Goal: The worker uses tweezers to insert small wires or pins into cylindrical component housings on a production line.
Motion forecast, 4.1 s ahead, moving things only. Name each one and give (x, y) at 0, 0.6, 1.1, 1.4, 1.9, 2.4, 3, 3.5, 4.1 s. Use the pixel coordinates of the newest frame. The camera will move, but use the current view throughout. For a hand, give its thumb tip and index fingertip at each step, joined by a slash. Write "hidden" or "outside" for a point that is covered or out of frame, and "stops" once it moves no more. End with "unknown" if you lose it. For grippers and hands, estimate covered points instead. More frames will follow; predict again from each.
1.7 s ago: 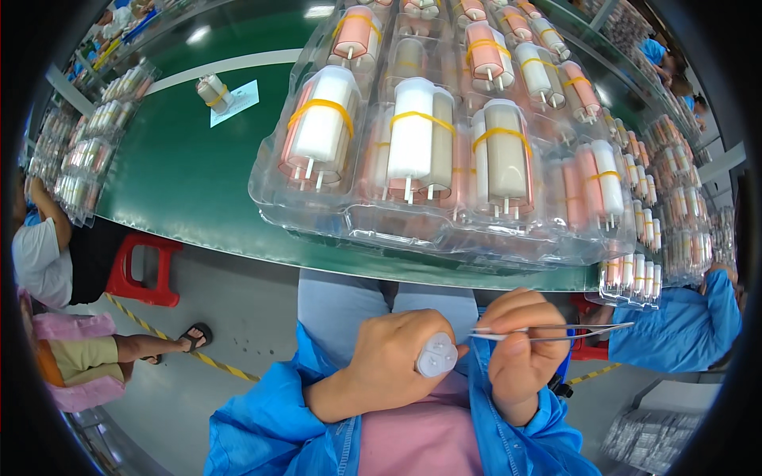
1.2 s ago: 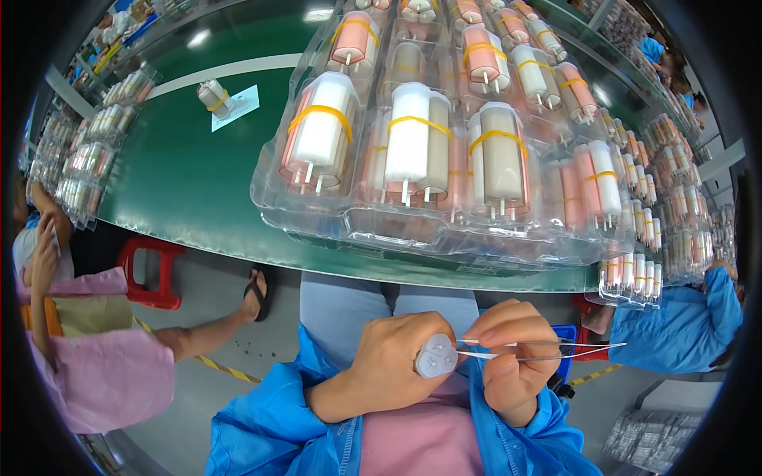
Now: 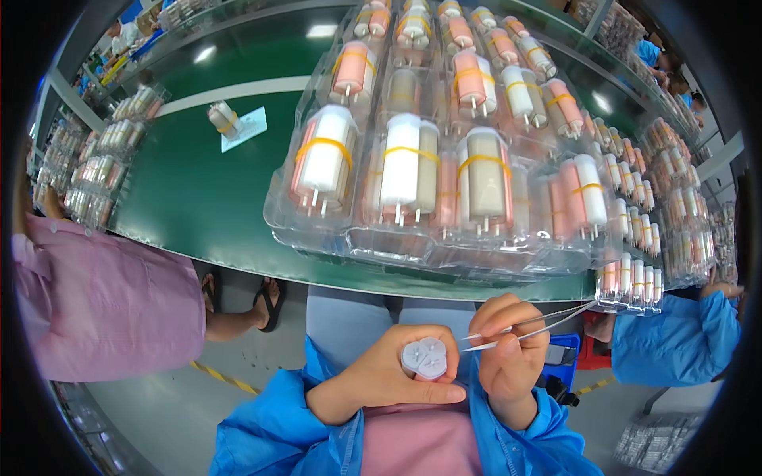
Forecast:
metal tweezers with white tips: (530, 326) (561, 328) (563, 329) (564, 327) (557, 328) (542, 324) (526, 322) stops
rubber-banded bundle of three cylinders: (424, 358) (477, 353) (480, 356) (486, 358) (551, 178) (544, 192) stops
rubber-banded bundle of three cylinders: (583, 192) (583, 192) (583, 192) (583, 192) (583, 192) (614, 200) (554, 181) (499, 175) (520, 127)
left hand: (461, 400)/(447, 378) (477, 384)/(491, 319) (485, 390)/(485, 325) (493, 396)/(486, 316) (553, 201)/(534, 143) (611, 247)/(620, 207) (568, 215)/(567, 150) (508, 204)/(517, 166) (536, 169)/(518, 135)
right hand: (501, 342)/(484, 329) (545, 338)/(524, 323) (545, 339)/(525, 325) (542, 338)/(524, 322) (534, 336)/(527, 316) (507, 333)/(512, 309) (493, 328)/(488, 312) (498, 323)/(495, 306) (496, 323)/(494, 307)

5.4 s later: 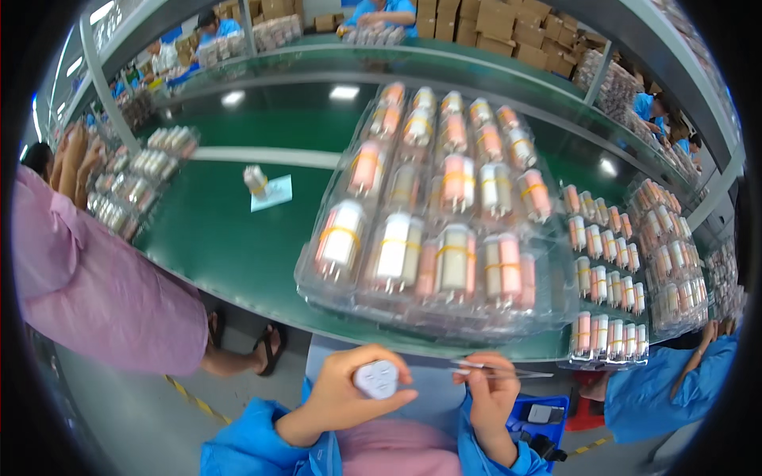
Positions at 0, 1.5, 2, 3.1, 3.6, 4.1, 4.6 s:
metal tweezers with white tips: (502, 371) (465, 390) (468, 391) (466, 393) (466, 397) (468, 393) (473, 397)
rubber-banded bundle of three cylinders: (377, 380) (410, 413) (411, 415) (412, 414) (412, 415) (410, 414) (411, 401)
left hand: (411, 391)/(402, 375) (421, 426)/(430, 408) (421, 427)/(431, 410) (423, 431)/(433, 410) (423, 431)/(433, 406) (423, 428)/(434, 410) (431, 405)/(422, 390)
right hand: (472, 371)/(472, 358) (414, 411)/(416, 396) (414, 410)/(418, 397) (414, 408)/(418, 395) (412, 408)/(415, 400) (418, 408)/(419, 396) (424, 409)/(430, 389)

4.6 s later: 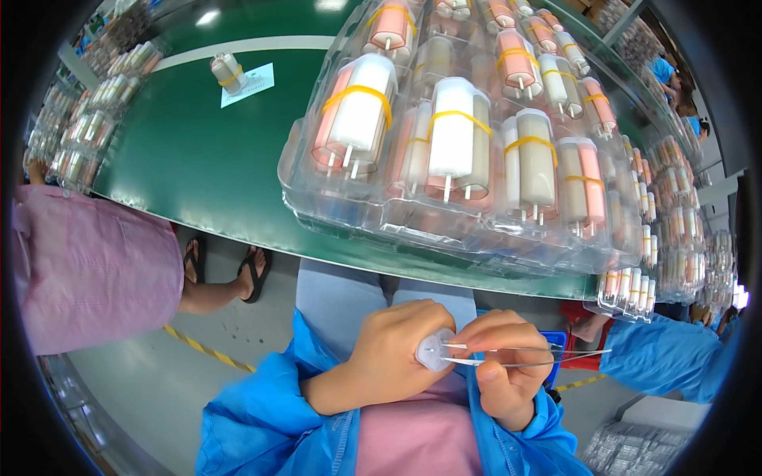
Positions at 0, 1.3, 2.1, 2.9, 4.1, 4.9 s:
metal tweezers with white tips: (524, 355) (513, 351) (512, 350) (508, 358) (516, 352) (514, 354)
left hand: (460, 353)/(450, 336) (449, 327)/(435, 326) (443, 328)/(437, 327) (450, 333)/(437, 330) (452, 349)/(444, 328) (453, 353)/(444, 339)
right hand: (463, 368)/(470, 342) (445, 350)/(457, 335) (443, 354)/(454, 339) (448, 358)/(458, 341) (456, 362)/(462, 343) (449, 355)/(458, 342)

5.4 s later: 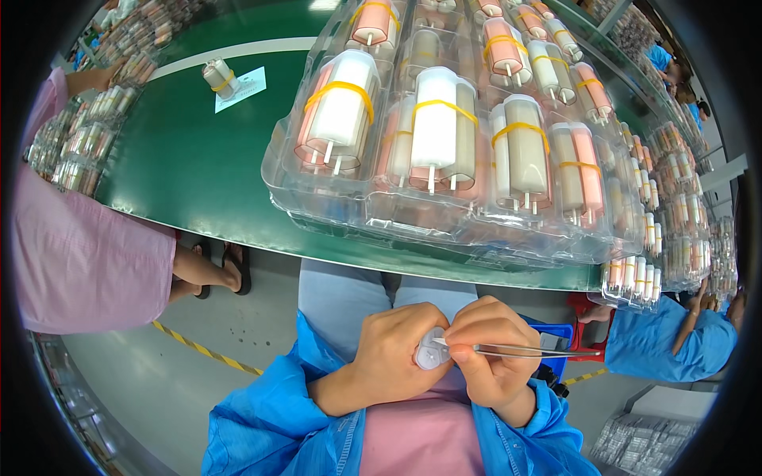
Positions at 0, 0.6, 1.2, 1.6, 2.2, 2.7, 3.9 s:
metal tweezers with white tips: (517, 350) (542, 341) (519, 351) (516, 342) (514, 353) (514, 354) (520, 346)
left hand: (455, 346)/(443, 334) (450, 339)/(439, 331) (457, 340)/(443, 328) (469, 358)/(455, 323) (459, 344)/(445, 330) (455, 342)/(441, 331) (451, 339)/(440, 329)
right hand: (445, 348)/(453, 337) (478, 345)/(485, 328) (459, 352)/(465, 337) (461, 353)/(463, 334) (446, 359)/(456, 340) (443, 361)/(456, 347) (459, 353)/(467, 331)

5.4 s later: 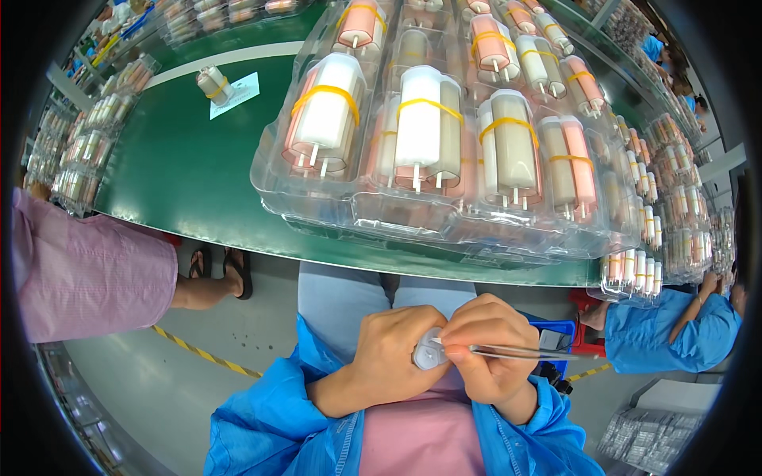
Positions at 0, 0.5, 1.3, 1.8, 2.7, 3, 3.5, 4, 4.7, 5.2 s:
metal tweezers with white tips: (514, 351) (514, 349) (514, 352) (516, 360) (524, 331) (512, 356) (510, 352) (512, 352) (500, 362) (539, 335)
rubber-banded bundle of three cylinders: (430, 349) (431, 348) (433, 349) (435, 349) (428, 337) (428, 337) (430, 339) (431, 338) (436, 326) (431, 338)
left hand: (456, 348)/(442, 335) (452, 339)/(439, 333) (454, 346)/(442, 335) (452, 336)/(441, 331) (468, 338)/(444, 305) (455, 339)/(442, 324) (452, 337)/(441, 326) (450, 334)/(438, 325) (438, 324)/(428, 317) (449, 331)/(437, 324)
right hand: (440, 348)/(449, 338) (442, 350)/(453, 334) (451, 349)/(463, 335) (442, 353)/(457, 341) (479, 339)/(477, 310) (443, 364)/(452, 341) (440, 358)/(449, 342) (440, 354)/(447, 343) (431, 350)/(439, 338) (482, 343)/(487, 321)

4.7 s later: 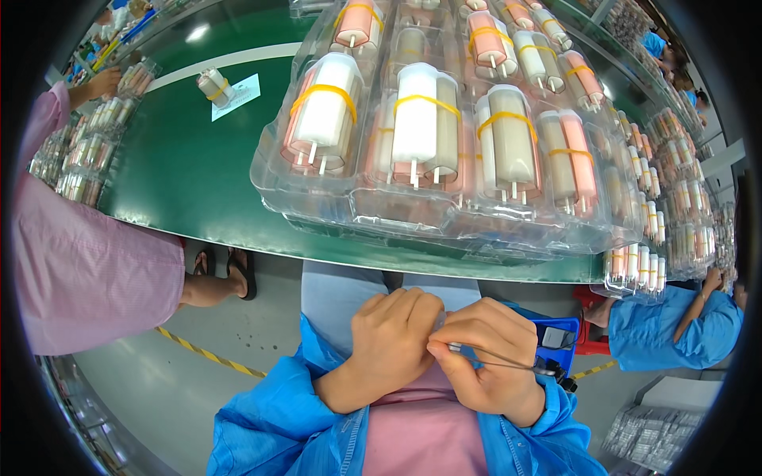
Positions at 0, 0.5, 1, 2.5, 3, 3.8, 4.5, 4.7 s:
metal tweezers with white tips: (502, 359) (541, 333) (541, 332) (553, 314) (549, 314) (555, 300) (582, 301) (594, 293)
rubber-banded bundle of three cylinders: (438, 324) (433, 336) (428, 333) (460, 339) (460, 340) (545, 258) (600, 183) (600, 183)
left hand: (441, 322)/(431, 315) (452, 329)/(440, 322) (473, 353)/(449, 336) (475, 367)/(466, 309) (479, 361)/(462, 311) (624, 202)/(616, 156) (581, 246)/(592, 206) (403, 72)/(391, 49)
right hand: (433, 348)/(441, 336) (484, 341)/(489, 318) (483, 345)/(488, 320) (524, 322)/(517, 291) (514, 323)/(507, 294) (518, 290)/(523, 276) (564, 293)/(553, 289) (583, 289)/(564, 284)

